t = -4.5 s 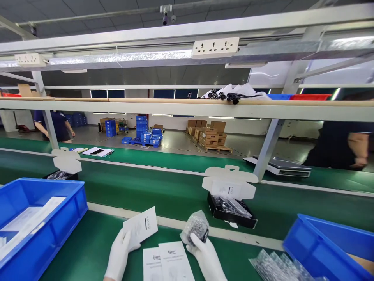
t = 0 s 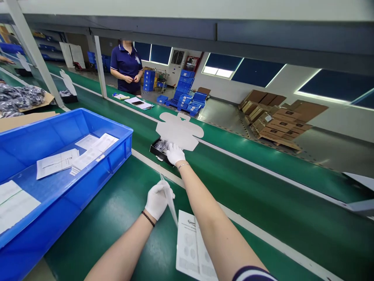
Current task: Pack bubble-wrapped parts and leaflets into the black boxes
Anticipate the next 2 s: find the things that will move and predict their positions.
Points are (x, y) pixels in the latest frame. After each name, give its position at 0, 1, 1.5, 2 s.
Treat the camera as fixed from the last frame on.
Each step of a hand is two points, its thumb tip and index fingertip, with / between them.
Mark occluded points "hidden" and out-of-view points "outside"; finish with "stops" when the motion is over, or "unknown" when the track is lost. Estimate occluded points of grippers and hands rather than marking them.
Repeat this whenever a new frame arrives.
bubble-wrapped black part: (166, 148) (198, 164) stops
white folded leaflet: (169, 198) (189, 144) (207, 152) (207, 152)
white folded leaflet: (205, 254) (205, 254) (207, 245) (204, 240)
left hand: (164, 184)/(167, 186) (166, 182)/(165, 175) (173, 190)/(174, 182) (197, 226)/(204, 213)
right hand: (167, 150)/(169, 145) (200, 150)/(202, 143) (198, 254)/(222, 223) (199, 252)/(221, 224)

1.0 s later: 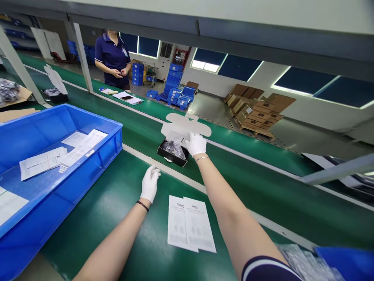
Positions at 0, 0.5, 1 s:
white folded leaflet: (177, 135) (193, 141) (193, 141)
white folded leaflet: (199, 224) (194, 221) (191, 217)
left hand: (157, 171)/(156, 166) (163, 177)/(164, 171) (185, 206)/(191, 194)
right hand: (187, 140)/(189, 134) (186, 228)/(206, 201) (187, 227)/(206, 202)

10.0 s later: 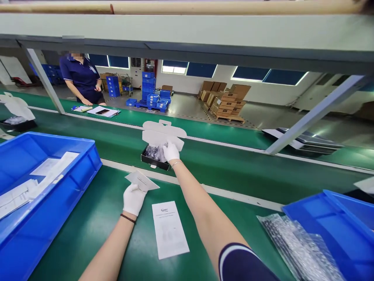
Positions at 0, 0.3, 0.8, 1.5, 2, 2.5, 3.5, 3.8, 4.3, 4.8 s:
white folded leaflet: (142, 181) (145, 180) (156, 174) (189, 148) (195, 149) (209, 149) (241, 165) stops
white folded leaflet: (169, 229) (169, 229) (169, 229) (169, 229) (169, 229) (169, 229) (169, 227) (200, 202) (184, 222) (168, 200)
bubble-wrapped black part: (160, 151) (162, 154) (171, 157) (193, 163) stops
left hand: (137, 185)/(136, 179) (140, 185)/(139, 178) (148, 182)/(148, 178) (152, 184)/(152, 181) (152, 184)/(152, 181) (152, 184)/(153, 182) (160, 196)/(162, 190) (147, 186)/(154, 179) (174, 215)/(169, 188) (165, 203)/(164, 200)
right hand: (164, 147)/(167, 143) (162, 155)/(167, 152) (172, 159)/(177, 154) (197, 149)/(194, 147) (203, 152)/(201, 150) (211, 156)/(212, 155) (181, 217)/(182, 220) (215, 203)/(212, 208) (188, 215)/(185, 204) (317, 256)/(316, 259)

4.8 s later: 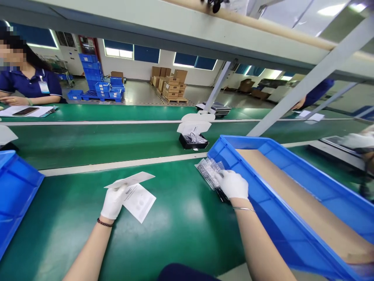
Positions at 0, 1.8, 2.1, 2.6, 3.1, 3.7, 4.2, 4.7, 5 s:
white folded leaflet: (130, 180) hidden (114, 169) (113, 169) (112, 169) (106, 175) (98, 187) (105, 186) (106, 184)
bubble-wrapped black part: (214, 172) (160, 159) (158, 158) (157, 158) (158, 159) (130, 155) (83, 143) (95, 144) (107, 143)
right hand: (217, 171)/(218, 174) (155, 160)/(152, 161) (155, 160)/(152, 161) (154, 163)/(151, 163) (154, 165)/(152, 165) (134, 155)/(134, 150) (95, 138)/(96, 135) (101, 143)/(106, 141) (114, 144)/(115, 138)

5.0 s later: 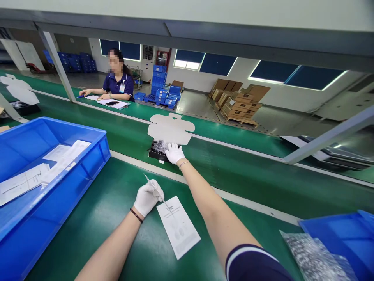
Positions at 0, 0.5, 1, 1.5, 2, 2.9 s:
white folded leaflet: (158, 194) (162, 191) (164, 190) (170, 181) (204, 145) (232, 154)
bubble-wrapped black part: (164, 148) (173, 150) (182, 151) (207, 159) stops
left hand: (154, 188)/(154, 188) (156, 188)/(154, 190) (157, 189)/(153, 191) (161, 184)/(161, 182) (164, 187)/(164, 181) (167, 195)/(170, 188)
right hand: (166, 150)/(168, 144) (174, 149)/(176, 148) (182, 153)/(182, 149) (178, 167)/(173, 160) (209, 146)/(205, 144) (193, 217)/(189, 213)

